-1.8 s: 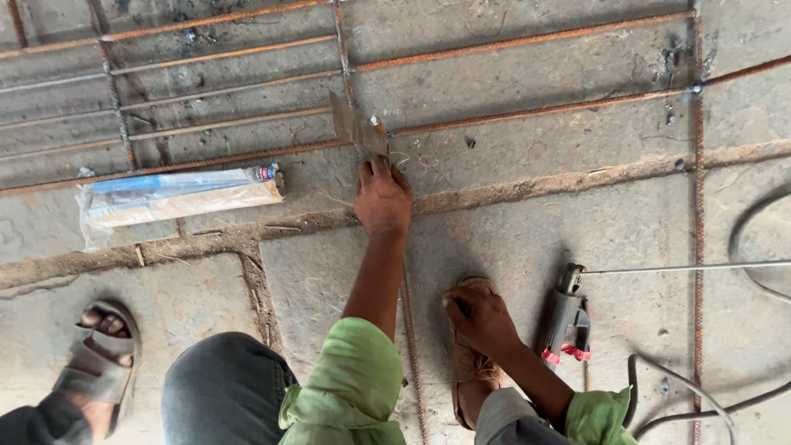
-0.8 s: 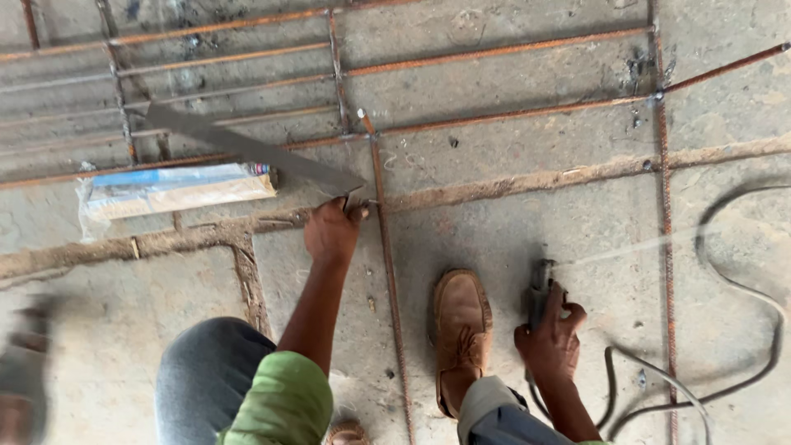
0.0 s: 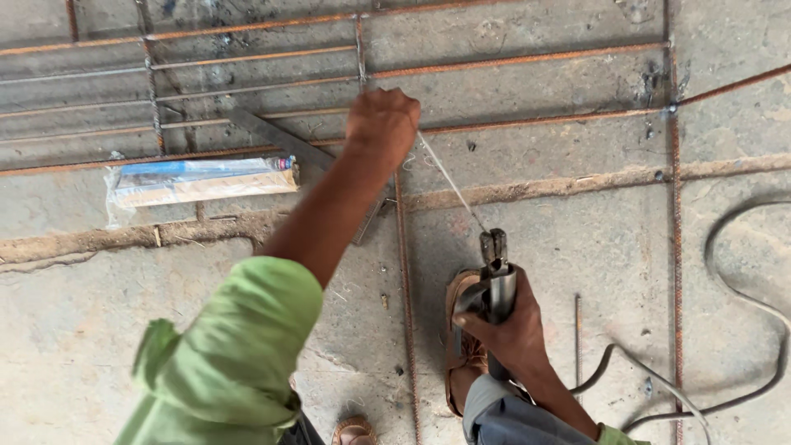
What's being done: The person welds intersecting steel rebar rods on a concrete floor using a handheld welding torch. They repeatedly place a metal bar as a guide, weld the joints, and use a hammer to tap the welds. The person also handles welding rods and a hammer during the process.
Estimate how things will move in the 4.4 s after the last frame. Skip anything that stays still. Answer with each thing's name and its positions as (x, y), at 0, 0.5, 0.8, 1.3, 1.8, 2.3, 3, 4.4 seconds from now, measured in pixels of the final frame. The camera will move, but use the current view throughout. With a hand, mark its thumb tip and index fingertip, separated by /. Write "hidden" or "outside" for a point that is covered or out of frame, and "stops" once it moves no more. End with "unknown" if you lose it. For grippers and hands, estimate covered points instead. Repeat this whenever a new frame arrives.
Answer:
steel try square: (300, 150) (300, 150) (300, 150) (300, 150) (300, 150) (300, 150) (300, 150) (341, 128)
welding electrode holder with rod: (499, 290) (474, 279) (474, 279) (470, 281) (471, 280) (474, 277) (477, 281) (549, 317)
left hand: (402, 121)/(403, 120) (395, 117)/(391, 122) (390, 122)/(388, 124) (385, 126)/(388, 125) (388, 121)/(389, 126) (393, 122)/(393, 123) (398, 117)/(396, 122) (395, 189)/(383, 184)
right hand: (459, 316)/(485, 276) (441, 300)/(464, 272) (443, 303)/(463, 272) (439, 303)/(462, 273) (440, 303)/(463, 278) (442, 303)/(464, 275) (446, 303)/(466, 270) (532, 325)/(571, 310)

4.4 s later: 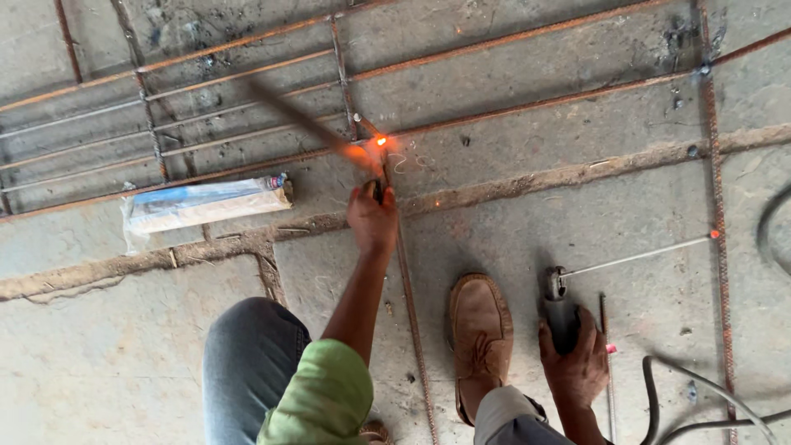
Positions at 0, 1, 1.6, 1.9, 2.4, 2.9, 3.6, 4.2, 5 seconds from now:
steel try square: (328, 136) (329, 156) (317, 162) (313, 165) (311, 168) (321, 169) (317, 165) (314, 170) (359, 152)
welding electrode holder with rod: (560, 315) (566, 306) (567, 301) (566, 302) (567, 300) (567, 301) (568, 300) (567, 300) (542, 250)
left hand: (389, 191)/(378, 187) (384, 172)/(385, 172) (381, 173)/(382, 171) (382, 173)/(383, 171) (383, 170)/(386, 173) (386, 171)/(387, 174) (385, 172)/(388, 173) (387, 170)/(388, 176) (392, 170)/(386, 167)
right hand: (544, 323)/(586, 307) (542, 322)/(584, 306) (542, 321)/(583, 305) (542, 322)/(584, 305) (543, 322)/(584, 305) (541, 323)/(583, 306) (542, 323)/(584, 305) (542, 324)/(585, 307) (445, 297)/(415, 259)

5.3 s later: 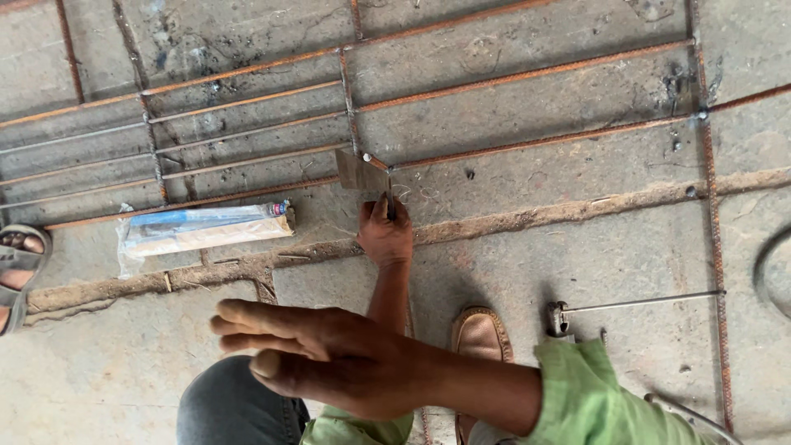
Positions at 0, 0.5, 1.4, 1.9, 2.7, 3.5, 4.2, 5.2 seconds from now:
steel try square: (366, 174) (372, 178) (359, 180) (354, 181) (347, 182) (323, 220) stops
welding electrode holder with rod: (560, 329) (560, 329) (560, 329) (560, 329) outside (715, 233) stops
wooden-handled hammer: hidden hidden (494, 240) (502, 186) (502, 186) (521, 204) (433, 143) (449, 149)
right hand: (266, 366)/(224, 305) (176, 368)/(144, 306) (524, 277)/(505, 272) (484, 311)/(500, 284) (743, 232)/(785, 205) (491, 196)/(483, 181) (424, 118)/(418, 128) (443, 132)/(436, 125)

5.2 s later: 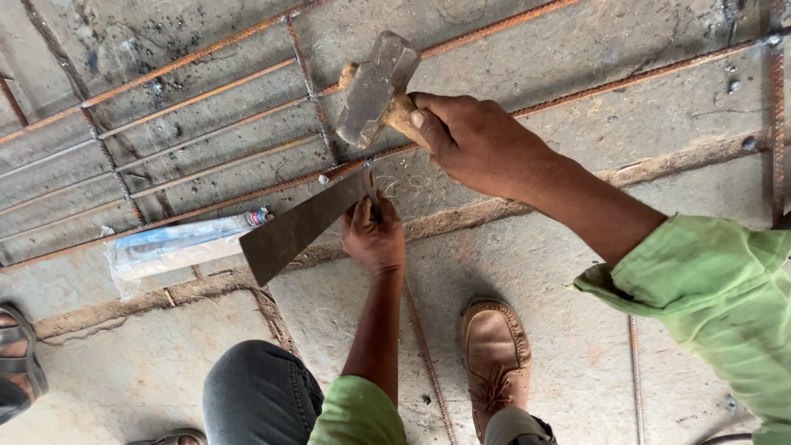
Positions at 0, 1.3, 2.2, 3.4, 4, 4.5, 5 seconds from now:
steel try square: (313, 219) (276, 228) (274, 275) (283, 285) (311, 243) (305, 172) (329, 109)
wooden-handled hammer: (433, 133) (450, 146) (506, 228) (500, 234) (505, 232) (515, 219) (519, 217)
left hand: (378, 194)/(371, 196) (378, 195)/(372, 196) (374, 203)/(369, 212) (374, 204)/(370, 208) (379, 198)/(374, 206) (319, 181)/(324, 177) (321, 167)/(334, 159)
right hand: (418, 119)/(413, 103) (434, 135)/(431, 119) (495, 223)/(496, 194) (494, 228)/(496, 203) (495, 220)/(497, 192) (498, 209)/(497, 183) (499, 207)/(498, 181)

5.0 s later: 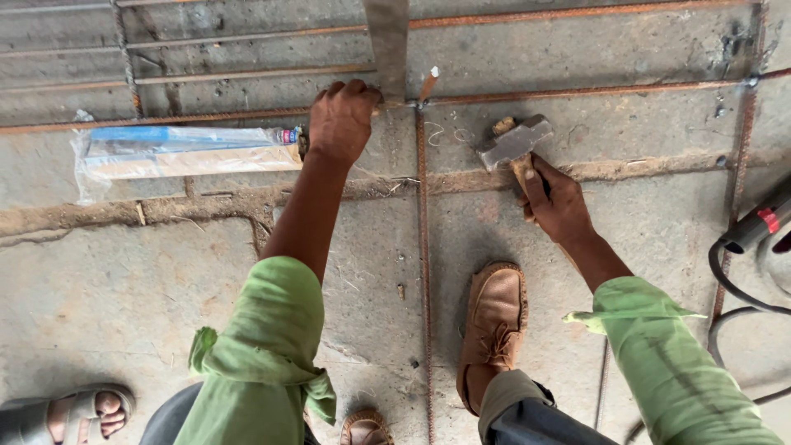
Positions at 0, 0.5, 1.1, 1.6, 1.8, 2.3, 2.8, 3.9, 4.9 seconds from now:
steel try square: (388, 49) (418, 47) (432, 57) (362, 57) (360, 48) (367, 80) (379, 74) (418, 51) (417, 59)
wooden-handled hammer: (535, 189) (535, 188) (536, 188) (514, 199) (505, 182) (496, 168) (522, 240) (526, 243) (485, 166)
left hand: (361, 106)/(375, 101) (372, 104)/(384, 100) (382, 105)/(389, 101) (352, 104)/(358, 103) (355, 100)/(356, 103) (352, 107)/(355, 107) (358, 111)/(364, 105) (380, 107)/(385, 107) (380, 102)/(382, 102)
right hand: (527, 172)/(523, 154) (527, 172)/(524, 151) (527, 171)/(524, 152) (503, 176)/(502, 157) (487, 170)/(507, 129) (476, 163)/(512, 105) (504, 233)/(542, 193) (512, 240)/(543, 205) (471, 167)/(513, 108)

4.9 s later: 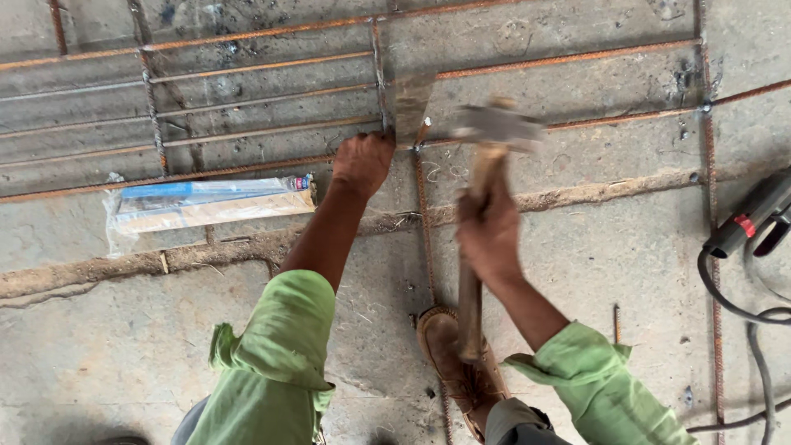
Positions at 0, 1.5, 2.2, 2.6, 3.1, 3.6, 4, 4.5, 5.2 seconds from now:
steel try square: (412, 109) (427, 114) (362, 126) (364, 127) (323, 113) (315, 126) (344, 131) (347, 123) (347, 133)
welding electrode holder with rod: (751, 216) (751, 216) (751, 216) (751, 216) (779, 202) (781, 291) (600, 351) (486, 298) (494, 300)
wooden-handled hammer: (481, 198) (507, 270) (544, 199) (512, 235) (531, 282) stops
left hand: (381, 148)/(382, 148) (384, 157)/(393, 150) (348, 153)/(354, 149) (345, 160)/(355, 153) (343, 155)/(348, 148) (323, 162)/(330, 158) (333, 152)/(339, 154) stops
right hand: (469, 199)/(500, 146) (497, 269)/(527, 235) (527, 196)/(565, 152) (500, 230)/(528, 189) (705, 228)/(756, 216) (768, 259)/(755, 255) (606, 400)/(619, 352) (474, 340)/(498, 321) (511, 316)/(511, 294)

